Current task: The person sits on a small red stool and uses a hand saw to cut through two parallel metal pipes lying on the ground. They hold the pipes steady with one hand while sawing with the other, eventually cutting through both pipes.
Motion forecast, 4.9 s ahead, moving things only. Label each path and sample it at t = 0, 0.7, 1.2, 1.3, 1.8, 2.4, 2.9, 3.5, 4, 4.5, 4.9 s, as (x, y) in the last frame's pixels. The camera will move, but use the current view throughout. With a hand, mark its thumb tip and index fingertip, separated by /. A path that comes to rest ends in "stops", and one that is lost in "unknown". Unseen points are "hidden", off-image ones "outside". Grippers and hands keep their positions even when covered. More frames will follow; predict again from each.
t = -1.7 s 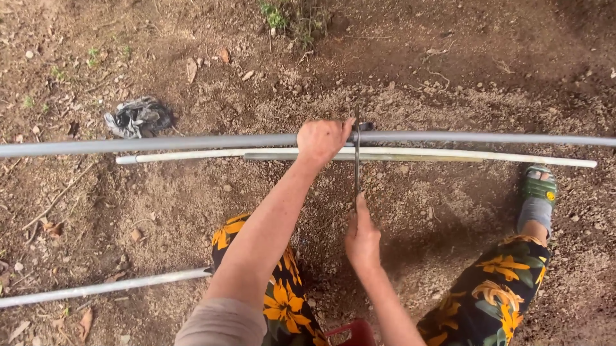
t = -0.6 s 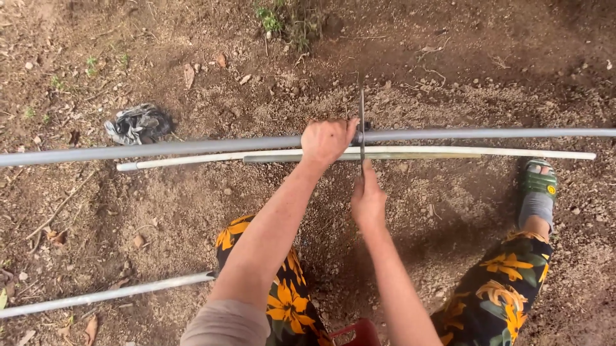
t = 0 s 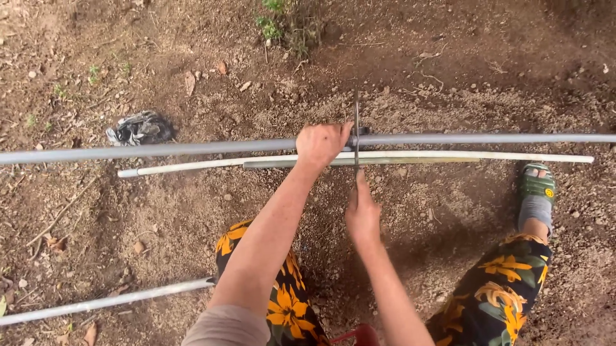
hand saw: (357, 149) (358, 176) (359, 174) (359, 154) (361, 149) (359, 151) (358, 152) (358, 176) (358, 175) (359, 171) (360, 170)
right hand: (355, 197)/(358, 174) (356, 223)/(359, 199) (355, 220)/(358, 197) (357, 199)/(361, 177) (359, 196)/(364, 175) (357, 195)/(360, 173) (355, 196)/(359, 174) (356, 221)/(358, 198) (355, 220)/(358, 196) (357, 218)/(359, 194) (358, 214)/(362, 191)

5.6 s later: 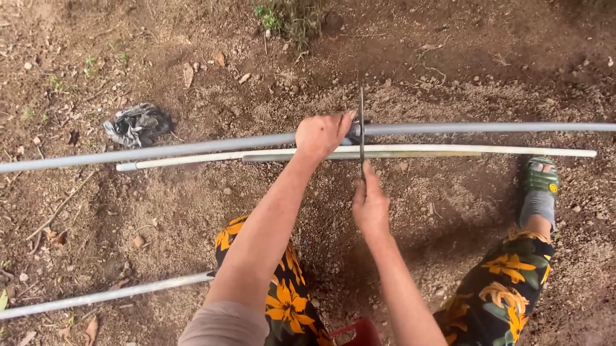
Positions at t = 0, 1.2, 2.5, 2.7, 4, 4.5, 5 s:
hand saw: (362, 140) (356, 169) (355, 173) (361, 165) (357, 170) (360, 165) (359, 155)
left hand: (350, 120)/(332, 135) (349, 128)/(329, 136) (351, 124)/(333, 139) (345, 131)/(331, 130) (343, 130)/(329, 129) (350, 121)/(334, 134) (340, 127)/(337, 123)
right hand: (362, 188)/(365, 165) (355, 216)/(357, 194) (354, 217)/(357, 195) (360, 207)/(363, 187) (354, 224)/(356, 199) (361, 211)/(363, 187) (361, 200)/(363, 176)

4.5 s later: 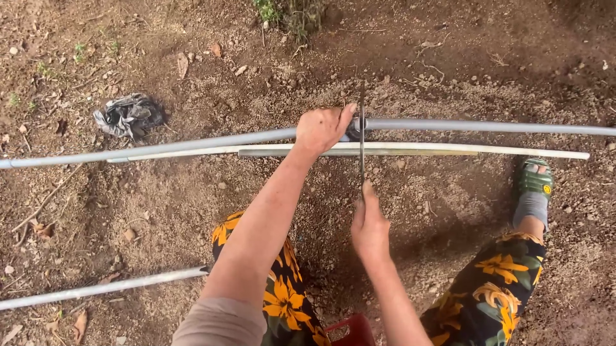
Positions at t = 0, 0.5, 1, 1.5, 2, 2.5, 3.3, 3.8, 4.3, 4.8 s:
hand saw: (363, 160) (361, 150) (354, 160) (361, 134) (359, 161) stops
left hand: (354, 114)/(336, 127) (343, 120)/(339, 116) (343, 116)/(335, 114) (352, 119)/(336, 125) (340, 120)/(335, 114) (351, 118)/(333, 132) (333, 124)/(335, 113) (335, 130)/(339, 117) (332, 128)/(344, 112) (343, 124)/(344, 114)
right hand: (362, 206)/(365, 181) (362, 195)/(365, 171) (362, 216)/(365, 187) (363, 183)/(364, 156) (357, 212)/(360, 183) (357, 206)/(359, 178) (364, 217)/(366, 187) (358, 209)/(359, 181) stops

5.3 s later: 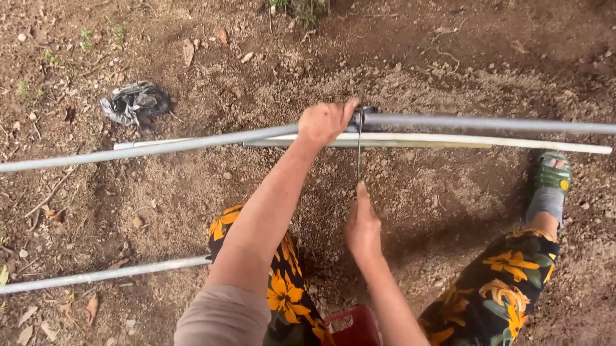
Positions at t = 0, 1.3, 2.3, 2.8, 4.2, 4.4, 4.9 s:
hand saw: (359, 158) (361, 152) (365, 132) (366, 127) (363, 132) (362, 163) (365, 130)
left hand: (341, 121)/(341, 108) (335, 131)/(345, 115) (336, 129)/(349, 110) (341, 127)/(345, 113) (345, 128)/(344, 116) (340, 128)/(344, 116) (356, 117)/(342, 125)
right hand: (358, 212)/(359, 184) (362, 199)/(362, 173) (366, 182)/(367, 157) (366, 177)/(368, 152) (365, 179)/(367, 153) (364, 208)/(363, 184) (367, 175)/(368, 152)

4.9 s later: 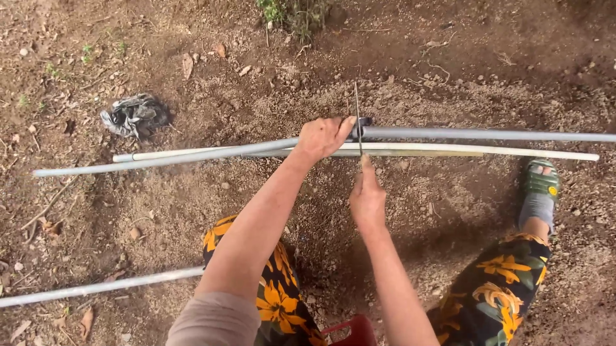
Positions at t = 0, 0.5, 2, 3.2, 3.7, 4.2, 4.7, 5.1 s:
hand saw: (360, 136) (359, 167) (356, 156) (353, 166) (352, 164) (357, 155) (358, 146) (355, 155)
long gray pipe: (279, 144) (282, 145) (280, 151) (278, 154) (277, 157) (279, 153) stops
left hand: (351, 125)/(337, 132) (337, 124)/(345, 110) (324, 142)/(342, 123) (330, 141)/(341, 127) (323, 144)/(336, 120) (337, 133)/(340, 121) (328, 139)/(341, 120) (331, 139)/(344, 122)
right hand: (362, 180)/(363, 157) (360, 213)/(361, 189) (358, 199)/(358, 177) (355, 211)/(355, 188) (355, 210)/(355, 186) (362, 201)/(361, 178) (358, 191)/(359, 170) (358, 198)/(358, 177)

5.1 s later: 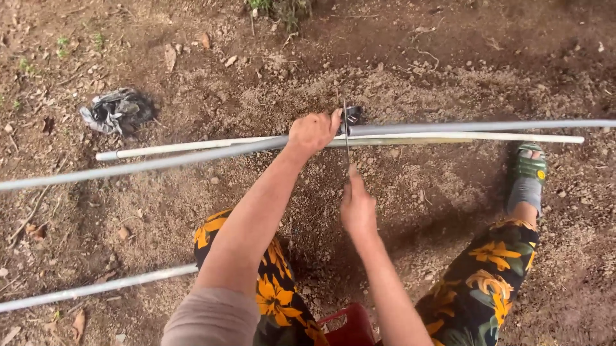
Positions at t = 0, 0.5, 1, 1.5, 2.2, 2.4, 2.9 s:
hand saw: (347, 146) (341, 155) (351, 130) (345, 161) (332, 204) (323, 203) (322, 192)
long gray pipe: (269, 143) (267, 140) (273, 143) (173, 153) (198, 154) (204, 153) (176, 173)
left hand: (323, 131)/(335, 112) (311, 126)/(327, 104) (327, 126)/(337, 111) (313, 137)/(332, 118) (349, 128)/(352, 117) (363, 117)/(347, 140) (340, 114)/(325, 146)
right hand: (351, 190)/(350, 169) (343, 206)/(342, 178) (354, 176)/(354, 152) (345, 208)/(342, 185) (334, 253)/(335, 229) (338, 249)/(336, 229) (338, 222)/(331, 204)

